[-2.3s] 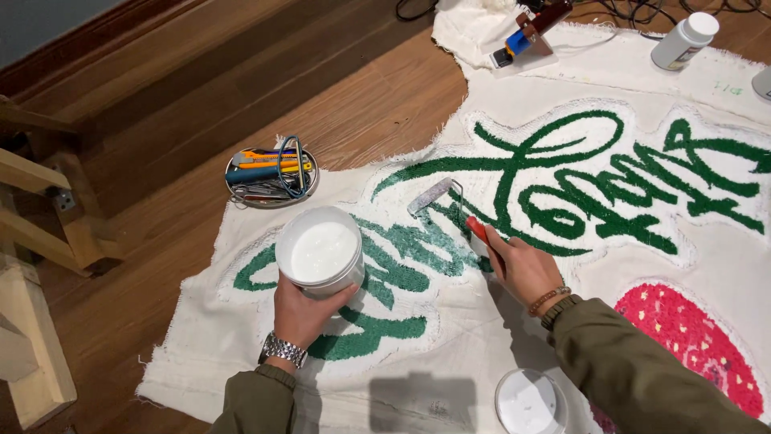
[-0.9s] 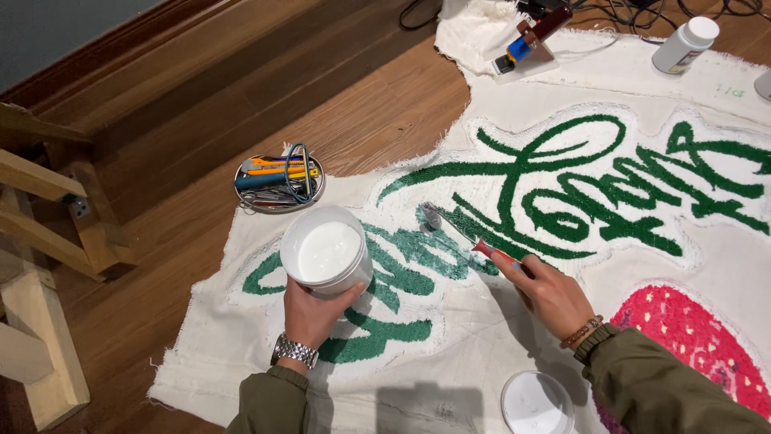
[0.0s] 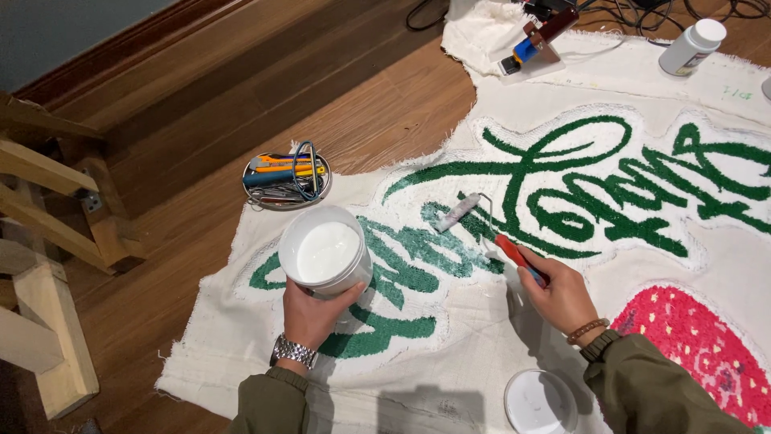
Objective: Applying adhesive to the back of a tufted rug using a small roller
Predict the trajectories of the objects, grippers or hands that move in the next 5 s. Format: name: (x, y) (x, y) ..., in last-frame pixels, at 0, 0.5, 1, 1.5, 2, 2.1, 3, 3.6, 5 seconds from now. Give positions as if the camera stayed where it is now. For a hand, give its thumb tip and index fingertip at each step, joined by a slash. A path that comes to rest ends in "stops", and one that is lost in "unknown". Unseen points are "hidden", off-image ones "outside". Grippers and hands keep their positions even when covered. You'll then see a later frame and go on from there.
white plastic tub of adhesive: (324, 252) (324, 251) (326, 253) (337, 261) (372, 263) (378, 262) (363, 264) (354, 266) (337, 269)
small roller with red handle: (501, 241) (505, 246) (480, 235) (488, 223) (449, 293) (444, 300) (520, 238) (508, 237) (512, 238)
left hand: (363, 289)/(302, 252) (364, 287)/(302, 252) (365, 290)/(305, 252) (370, 298)/(313, 252) (388, 307)/(341, 251) (390, 309)/(342, 249) (389, 302)/(332, 250) (381, 305)/(322, 254) (370, 305)/(313, 263)
right hand: (519, 273)/(520, 250) (525, 278)/(524, 255) (498, 264)/(497, 242) (509, 254)/(507, 232) (498, 331)/(472, 303) (497, 337)/(467, 308) (542, 269)/(541, 250) (523, 265)/(526, 246) (525, 265)/(526, 246)

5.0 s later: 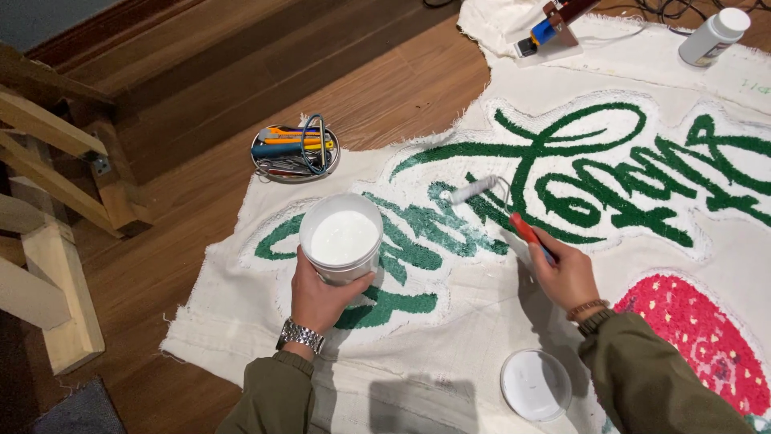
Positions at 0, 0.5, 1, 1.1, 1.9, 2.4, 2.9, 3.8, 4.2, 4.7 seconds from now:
white plastic tub of adhesive: (342, 240) (341, 239) (336, 245) (334, 246) (339, 252) (332, 255) (335, 247) (355, 241) (369, 239) (392, 245)
small roller with red handle: (517, 221) (528, 225) (495, 201) (516, 212) (519, 195) (571, 218) (502, 217) (595, 248) (545, 240) (566, 230)
left hand: (374, 276)/(318, 234) (373, 275)/(317, 234) (372, 281)/(312, 239) (368, 280)/(309, 238) (376, 287)/(313, 243) (368, 292)/(313, 247) (371, 287)/(316, 240) (386, 283)/(333, 231) (399, 281)/(349, 225) (409, 288)/(364, 232)
right hand: (528, 248)/(530, 229) (549, 255)/(549, 233) (519, 225)/(515, 205) (545, 234)/(538, 216) (550, 212)/(541, 197) (609, 226)/(591, 216) (531, 226)/(514, 216) (634, 259)/(614, 246) (574, 255)/(564, 242) (611, 273)/(598, 231)

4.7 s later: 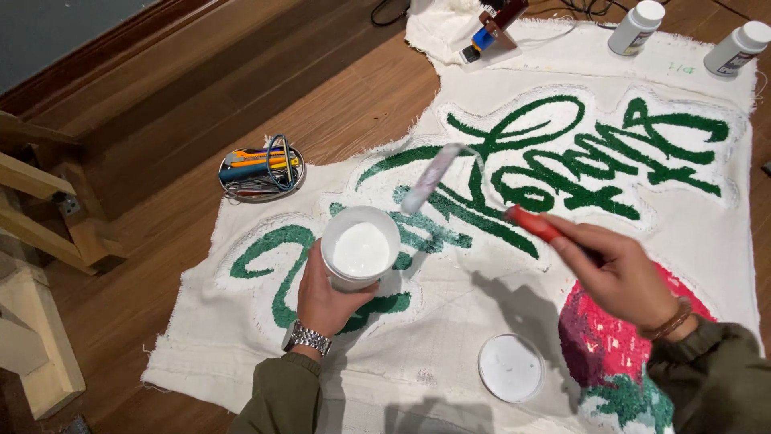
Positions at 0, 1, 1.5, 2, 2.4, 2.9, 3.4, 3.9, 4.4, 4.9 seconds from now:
white plastic tub of adhesive: (360, 248) (361, 245) (341, 242) (340, 243) (335, 241) (319, 240) (311, 242) (318, 244) (323, 246) (340, 244)
small roller with red handle: (514, 215) (488, 244) (505, 258) (487, 260) (514, 262) (466, 247) (469, 265) (505, 220) (472, 199) (514, 205)
left hand: (380, 287)/(332, 239) (380, 286)/(331, 234) (367, 277)/(310, 233) (367, 279)/(309, 235) (365, 281)/(308, 239) (352, 278)/(294, 242) (345, 275)/(286, 242) (351, 274)/(289, 240) (358, 279)/(297, 242) (367, 281)/(311, 238)
right hand: (558, 248)/(542, 212) (529, 262)/(505, 249) (532, 284)/(528, 267) (510, 288)/(505, 266) (535, 289)/(534, 270) (487, 271)/(486, 253) (494, 291)/(489, 268) (522, 245)/(523, 228) (496, 236)/(485, 204) (533, 248)/(535, 218)

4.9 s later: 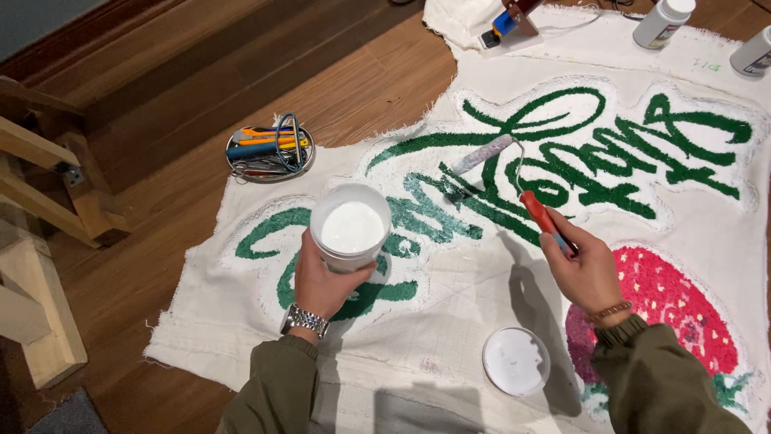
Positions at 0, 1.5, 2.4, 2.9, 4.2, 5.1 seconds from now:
white plastic tub of adhesive: (349, 228) (383, 229) (375, 230) (377, 232) (351, 238) (358, 234)
small roller with red handle: (528, 198) (554, 224) (603, 272) (541, 256) (564, 228) (628, 255)
left hand: (375, 267)/(319, 220) (401, 271)/(355, 220) (401, 270)/(346, 216) (403, 271)/(348, 217) (379, 279)/(327, 227) (389, 276)/(336, 221)
right hand: (545, 243)/(549, 212) (581, 260)/(561, 236) (619, 310)/(624, 285) (567, 289)/(562, 267) (591, 245)/(576, 233) (673, 269)/(653, 255)

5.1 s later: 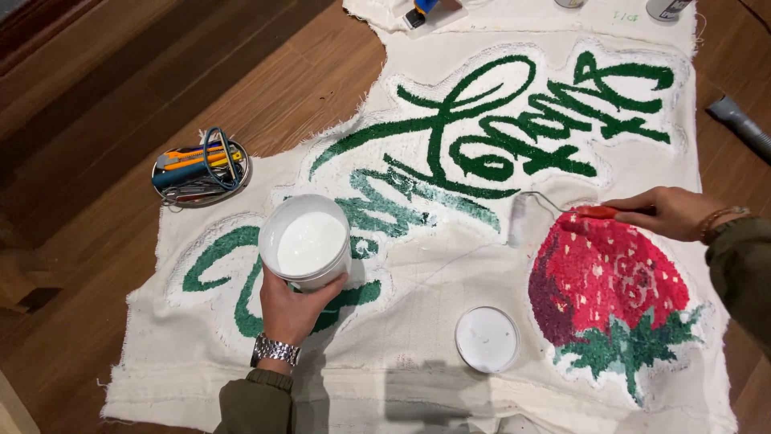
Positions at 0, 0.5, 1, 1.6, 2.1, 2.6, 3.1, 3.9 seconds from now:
white plastic tub of adhesive: (306, 242) (311, 242) (303, 244) (283, 253) (274, 257) (252, 267) (222, 288) (241, 272)
small roller with red handle: (577, 211) (544, 212) (491, 200) (493, 186) (455, 198) (422, 200) (415, 191) (437, 247)
left hand: (345, 279)/(281, 233) (350, 278)/(292, 235) (343, 279)/(284, 237) (326, 286)/(269, 249) (318, 291)/(250, 259) (301, 299)/(230, 274) (282, 318)/(207, 295) (290, 304)/(219, 283)
right hand: (618, 218)/(600, 207) (579, 223)/(560, 209) (518, 204)/(503, 198) (518, 178)/(507, 179) (479, 197)/(470, 191) (443, 194)/(433, 186) (433, 180)/(425, 177) (464, 259)/(458, 245)

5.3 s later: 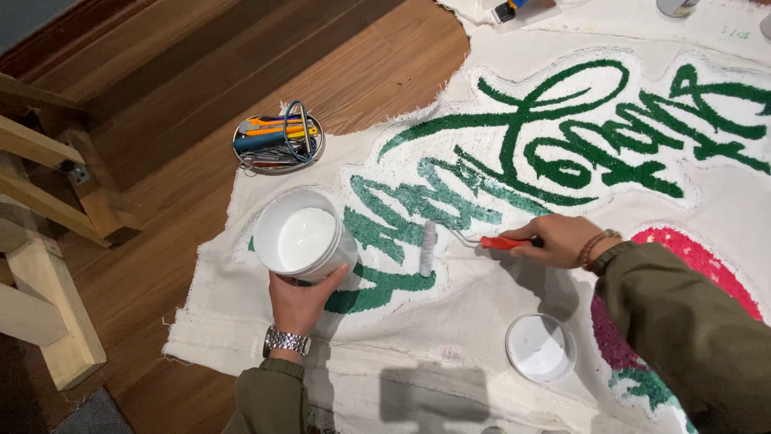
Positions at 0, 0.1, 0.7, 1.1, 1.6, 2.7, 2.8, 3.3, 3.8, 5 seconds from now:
white plastic tub of adhesive: (304, 236) (306, 237) (301, 242) (301, 243) (308, 250) (381, 240) (382, 240) (383, 244) (347, 244) (346, 242)
small roller with red handle: (487, 242) (498, 248) (508, 241) (496, 228) (471, 243) (463, 244) (469, 242) (503, 223) (525, 259) (511, 260)
left hand: (347, 274)/(283, 243) (349, 270)/(281, 240) (343, 276)/(277, 246) (345, 278)/(277, 246) (351, 285)/(285, 254) (399, 284)/(346, 230) (399, 285)/(345, 231) (405, 288)/(350, 229) (377, 284)/(318, 237) (382, 279)/(317, 235)
right hand: (513, 255)/(503, 239) (526, 264)/(516, 246) (537, 243)/(527, 232) (523, 225)/(510, 213) (492, 238)/(478, 228) (511, 249)/(488, 231) (512, 253)/(495, 231) (542, 247)/(525, 228) (557, 281)/(548, 256) (548, 279)/(537, 260)

